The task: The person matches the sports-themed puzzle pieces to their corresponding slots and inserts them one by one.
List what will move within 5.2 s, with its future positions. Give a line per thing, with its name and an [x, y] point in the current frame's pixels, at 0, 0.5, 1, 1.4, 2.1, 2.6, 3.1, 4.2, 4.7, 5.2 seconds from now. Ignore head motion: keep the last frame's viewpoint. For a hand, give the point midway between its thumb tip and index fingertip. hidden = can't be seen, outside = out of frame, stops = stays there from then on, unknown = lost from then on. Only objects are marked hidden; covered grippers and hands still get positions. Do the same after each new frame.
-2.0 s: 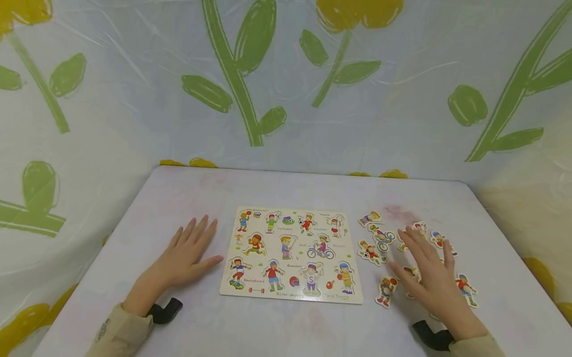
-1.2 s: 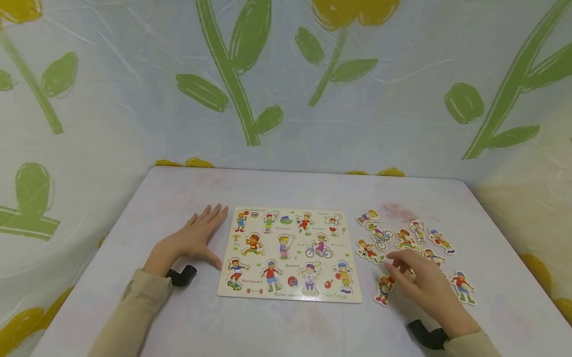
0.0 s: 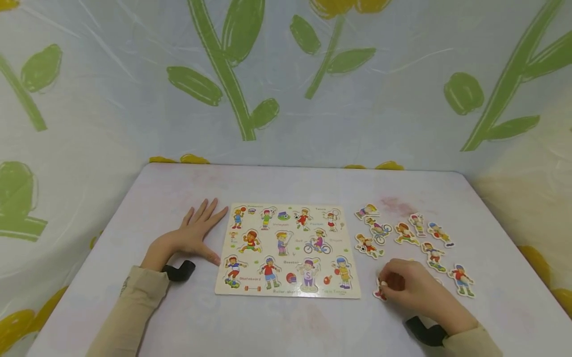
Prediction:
basketball player puzzle piece: [382, 287] [380, 284] [377, 273] [374, 265] [362, 250] [346, 235] [328, 223] [280, 200] [248, 207] [234, 213]
right hand: [388, 285] [390, 285] [387, 273] [383, 265] [372, 251] [357, 237] [339, 224] [289, 202] [259, 210] [245, 215]

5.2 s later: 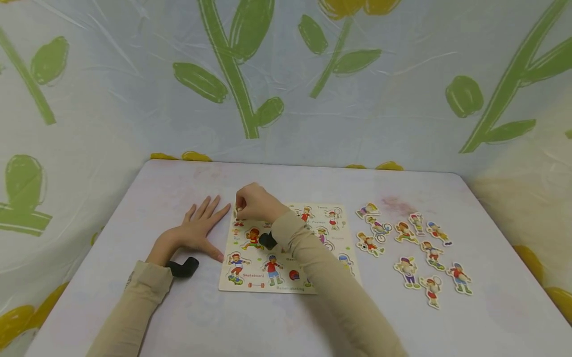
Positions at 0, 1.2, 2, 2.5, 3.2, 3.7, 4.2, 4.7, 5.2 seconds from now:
right hand: [248, 213] [249, 218] [252, 219] [279, 211] [323, 197] [361, 186] [374, 199] [376, 211] [375, 210]

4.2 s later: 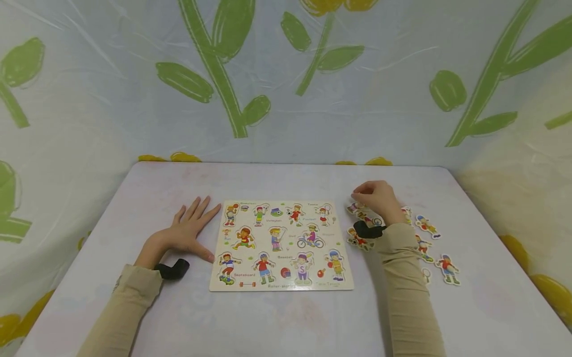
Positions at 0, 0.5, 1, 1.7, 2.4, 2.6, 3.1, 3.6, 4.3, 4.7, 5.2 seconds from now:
golfer puzzle piece: [355, 207] [356, 207] [355, 206] [339, 198] [313, 206] [305, 210] [287, 223] [276, 233] [274, 238] stops
right hand: [363, 194] [366, 206] [365, 205] [350, 197] [323, 205] [314, 209] [297, 222] [284, 233] [283, 242] stops

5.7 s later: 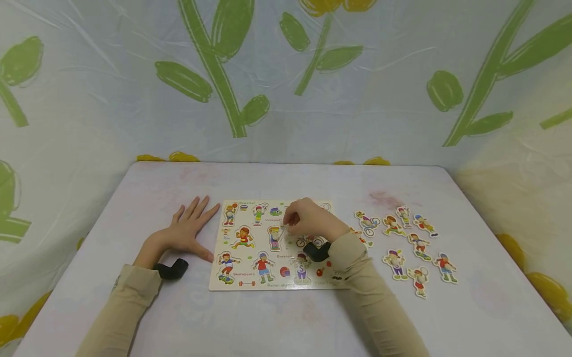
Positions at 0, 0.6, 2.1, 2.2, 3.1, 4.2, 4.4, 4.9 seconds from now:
soccer player puzzle piece: [361, 239] hidden hidden hidden [338, 208] [305, 211] [298, 212] [293, 214]
right hand: [297, 228] [340, 221] unknown

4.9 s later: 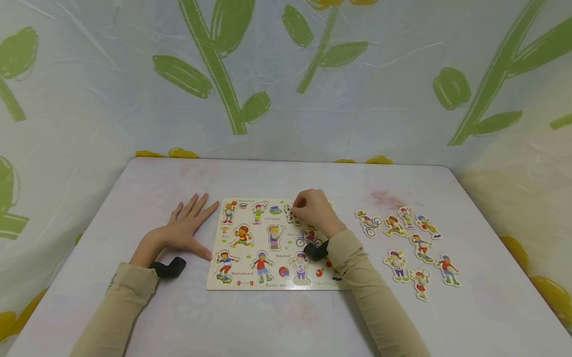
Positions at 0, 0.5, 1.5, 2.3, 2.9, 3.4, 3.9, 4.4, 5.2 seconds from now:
cyclist puzzle piece: [369, 223] [369, 223] [369, 223] [369, 223] [370, 224] [369, 223] [364, 222] [352, 222] [334, 228]
right hand: [303, 210] [301, 211] [318, 206] [371, 211] [377, 225] [378, 225] [373, 224] [362, 223] [344, 228]

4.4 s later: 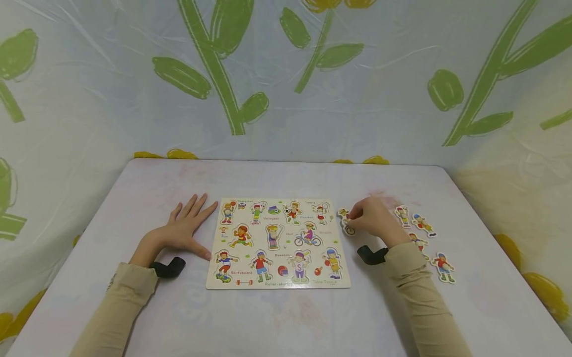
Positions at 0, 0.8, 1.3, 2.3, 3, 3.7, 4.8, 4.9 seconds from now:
cyclist puzzle piece: [349, 220] [332, 226] [323, 228] [310, 234] stops
right hand: [359, 222] [341, 227] [334, 231] [319, 236] [315, 237] [315, 236] [358, 216] [362, 215]

